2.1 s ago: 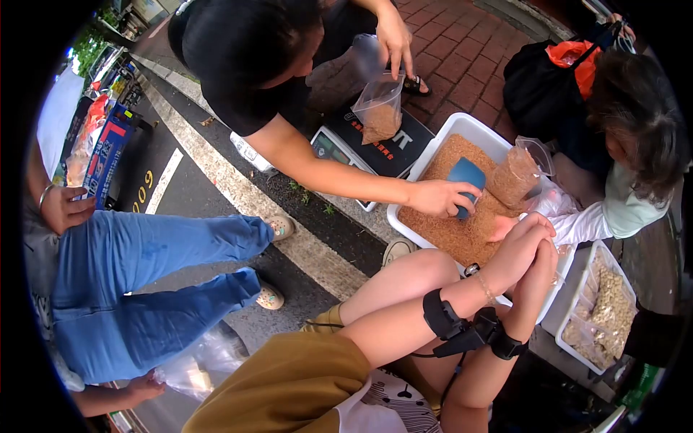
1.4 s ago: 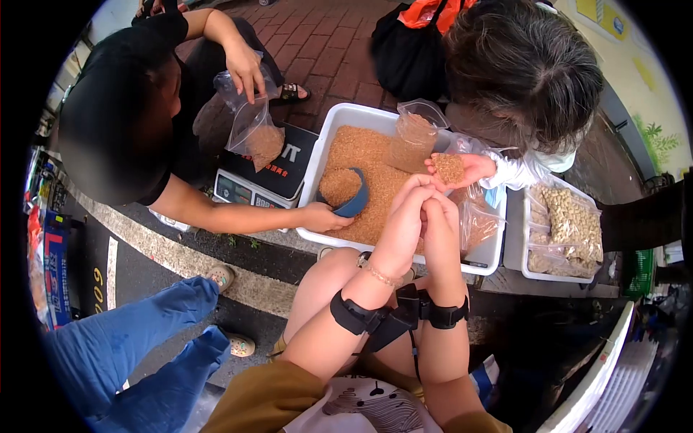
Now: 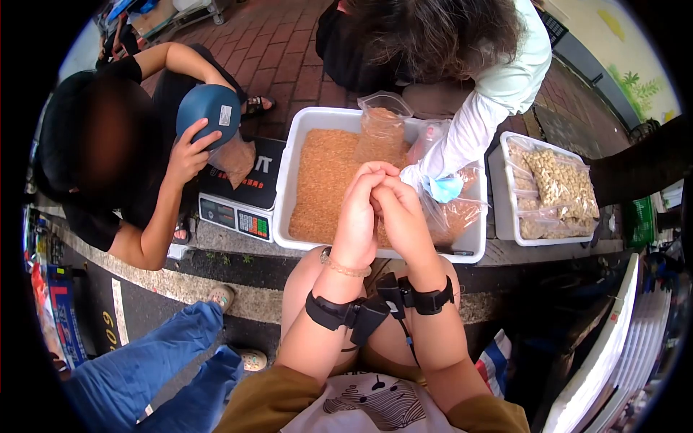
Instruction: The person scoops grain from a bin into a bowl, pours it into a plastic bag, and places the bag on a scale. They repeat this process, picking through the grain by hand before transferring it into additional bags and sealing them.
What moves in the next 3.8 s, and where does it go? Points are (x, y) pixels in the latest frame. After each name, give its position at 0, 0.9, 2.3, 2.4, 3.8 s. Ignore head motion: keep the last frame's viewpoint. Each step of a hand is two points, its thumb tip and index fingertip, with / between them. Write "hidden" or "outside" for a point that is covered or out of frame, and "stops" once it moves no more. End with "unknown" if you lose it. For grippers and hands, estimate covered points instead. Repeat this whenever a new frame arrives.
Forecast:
left hand: (376, 171)/(392, 170) (386, 173)/(402, 169) (384, 177)/(398, 183) stops
right hand: (374, 183)/(363, 192) (384, 184)/(371, 182) (390, 184)/(377, 188) stops

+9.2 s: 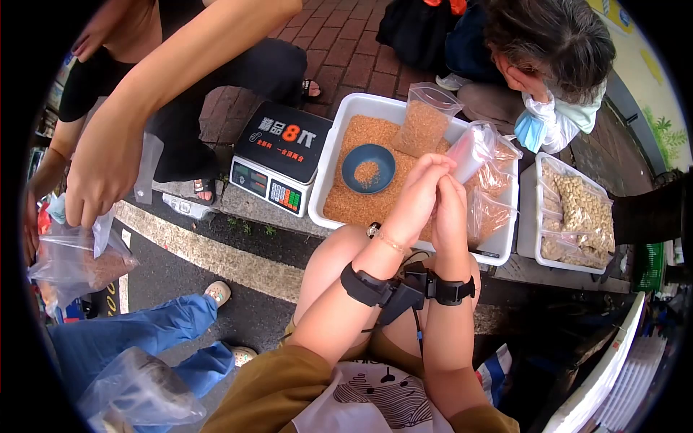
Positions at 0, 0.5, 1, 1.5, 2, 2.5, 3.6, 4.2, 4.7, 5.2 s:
dark teal plastic bowl: (369, 169) (369, 169) (369, 169) (369, 169) (369, 170) (381, 172) (441, 156) (424, 136) (420, 137) (417, 141)
left hand: (441, 160)/(454, 164) (361, 129)/(376, 129) (308, 181)/(312, 180) (343, 220)/(339, 216) (361, 184)/(359, 190) (353, 177)/(349, 169) (387, 160)/(400, 135) (371, 156)/(379, 133) (362, 135)/(376, 128) (357, 144)/(372, 134)
right hand: (440, 166)/(430, 180) (490, 176)/(485, 194) (517, 200)/(513, 217) (497, 195)/(493, 210) (484, 173)/(481, 187) (483, 167)/(476, 168) (506, 153)/(478, 143) (468, 166)/(459, 142) (469, 156)/(454, 143) (469, 149)/(457, 137)

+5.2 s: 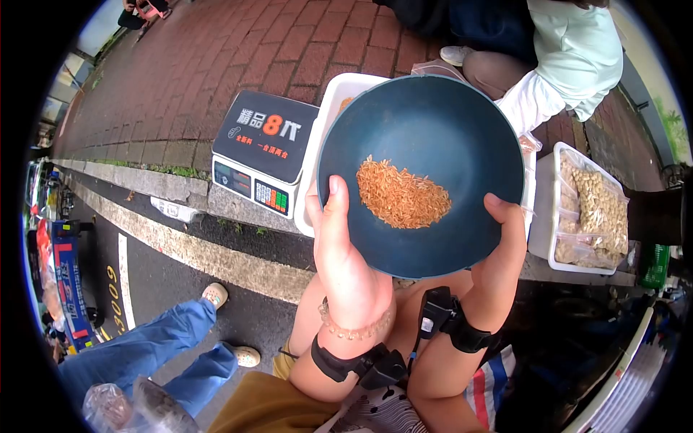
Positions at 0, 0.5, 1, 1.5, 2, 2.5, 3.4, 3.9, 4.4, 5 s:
dark teal plastic bowl: (421, 176) (416, 173) (414, 176) (404, 169) (424, 173) (414, 172) (418, 168) (398, 169) (358, 164) (354, 109)
left hand: (326, 178)/(353, 151) (316, 183)/(345, 149) (327, 181)/(347, 149) (310, 181)/(339, 140) (314, 188)/(340, 165) (332, 186)/(355, 159) (337, 208)/(347, 166) (322, 186)/(334, 157) (286, 178)/(294, 145) (332, 148)/(315, 106)
right hand: (502, 186)/(481, 156) (496, 187)/(477, 160) (490, 184)/(468, 161) (474, 173)/(453, 161) (503, 177)/(492, 151) (523, 150)/(488, 135) (489, 178)/(469, 164) (450, 171)/(443, 145) (400, 173)/(397, 143) (406, 148)/(438, 128)

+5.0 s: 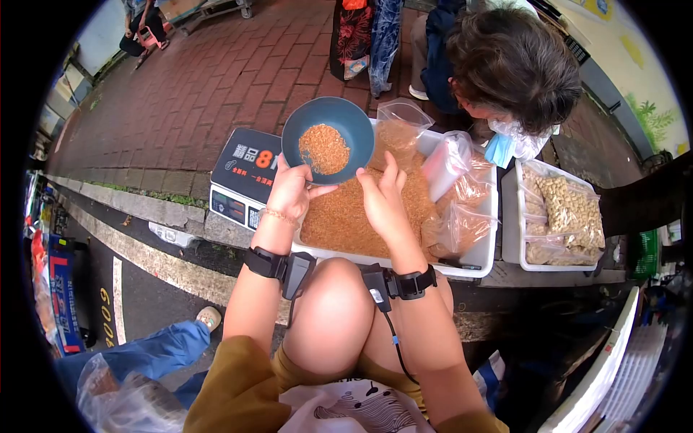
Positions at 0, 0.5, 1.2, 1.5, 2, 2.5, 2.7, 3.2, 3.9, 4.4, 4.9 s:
dark teal plastic bowl: (328, 141) (375, 76) (407, 83) (414, 96) (349, 105) (346, 185) (346, 190) (336, 194) (443, 206) (383, 193) (371, 182)
left hand: (313, 171)/(301, 140) (363, 90)/(345, 67) (378, 96)/(385, 64) (383, 103)/(401, 75) (334, 131)/(314, 101) (332, 202)/(340, 174) (332, 211)/(333, 181) (324, 214)/(313, 193) (385, 200)/(377, 176) (331, 199)/(336, 166) (322, 209)/(331, 183)
right hand: (366, 167)/(392, 151) (392, 167)/(410, 148) (380, 169)/(394, 149) (378, 169)/(390, 151) (392, 166)/(393, 151) (404, 167)/(398, 155) (406, 165)/(402, 154) (414, 168)/(410, 156) (500, 198)/(474, 179) (461, 176)/(428, 160) (450, 182)/(429, 163)

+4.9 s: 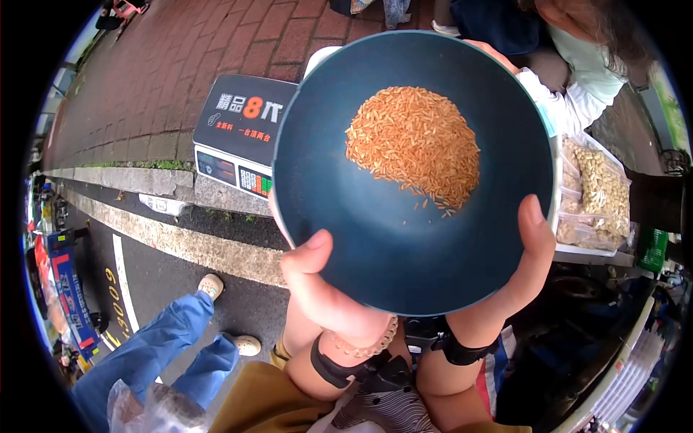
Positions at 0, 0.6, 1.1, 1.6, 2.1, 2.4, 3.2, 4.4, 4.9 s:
dark teal plastic bowl: (414, 173) (415, 170) (421, 172) (428, 172) (422, 176) (417, 177) (422, 196) (436, 199) (441, 204)
left hand: (319, 230)/(334, 164) (348, 225)/(319, 116) (329, 240)/(312, 119) (338, 255)/(312, 118) (322, 250)/(315, 117) (318, 234)/(318, 124) (348, 216)/(348, 147) (384, 226)/(364, 135) (388, 228)/(373, 138)
right hand: (555, 197)/(512, 144) (515, 185)/(482, 146) (522, 195)/(496, 149) (531, 198)/(503, 151) (548, 177)/(498, 132) (543, 170)/(491, 128) (523, 186)/(523, 126) (479, 185)/(482, 174) (487, 187)/(490, 177)

